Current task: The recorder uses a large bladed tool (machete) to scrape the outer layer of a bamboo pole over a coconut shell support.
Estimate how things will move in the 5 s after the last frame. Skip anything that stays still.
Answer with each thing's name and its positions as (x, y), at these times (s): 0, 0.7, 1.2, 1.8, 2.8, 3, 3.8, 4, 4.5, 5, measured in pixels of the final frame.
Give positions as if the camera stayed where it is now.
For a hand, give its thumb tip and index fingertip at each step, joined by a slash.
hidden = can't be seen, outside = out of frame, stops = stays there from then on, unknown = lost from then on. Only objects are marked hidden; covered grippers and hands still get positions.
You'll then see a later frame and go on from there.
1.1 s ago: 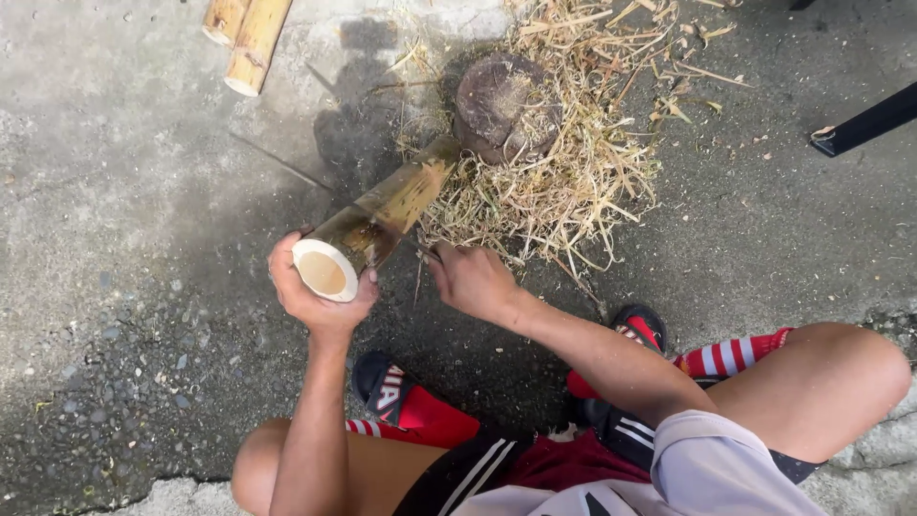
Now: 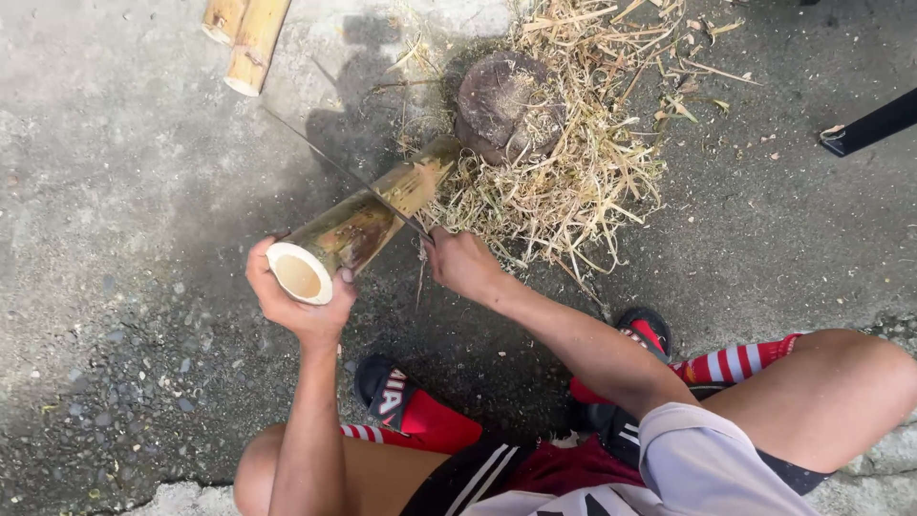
greenish hollow bamboo pole: (358, 225) (357, 226) (360, 227) (358, 229) (352, 226) (352, 227) (352, 225) (345, 223) (352, 220) (379, 230)
long dark machete: (364, 185) (372, 184) (356, 199) (408, 174) (414, 170) (368, 195) (416, 174) (473, 176) (521, 184) (384, 189)
left hand: (345, 265)/(271, 241) (339, 266)/(269, 240) (345, 269)/(273, 242) (341, 274)/(267, 247) (336, 267)/(264, 241) (334, 267)/(259, 240) (333, 258)/(264, 236) (324, 258)/(250, 235) (339, 258)/(269, 211) (389, 256)/(317, 223)
right hand: (426, 244)/(434, 250) (433, 234)/(440, 244) (435, 244)/(441, 249) (459, 218)/(462, 224) (457, 226)/(459, 235) (447, 238)/(449, 243) (475, 221)/(482, 215) (512, 239)/(518, 243) (541, 273)/(529, 269) (466, 294)/(464, 288)

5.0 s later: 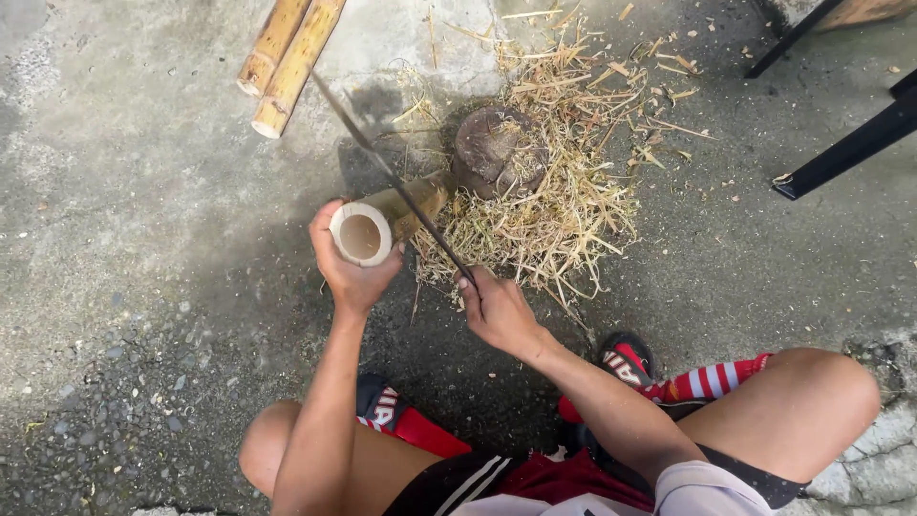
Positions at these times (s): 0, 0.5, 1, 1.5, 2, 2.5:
greenish hollow bamboo pole: (393, 218) (391, 214) (385, 211) (383, 211) (377, 214) (371, 216)
long dark machete: (398, 186) (360, 188) (362, 173) (348, 181) (384, 175) (389, 177)
left hand: (399, 243)/(341, 207) (406, 256)/(336, 215) (384, 243)/(328, 212) (383, 245)/(328, 213) (370, 245)/(316, 217) (360, 245)/(306, 219)
right hand: (464, 281)/(462, 277) (440, 274)/(447, 276) (435, 262)/(444, 269) (431, 259)/(432, 260) (442, 245)/(445, 253) (441, 246)/(447, 259)

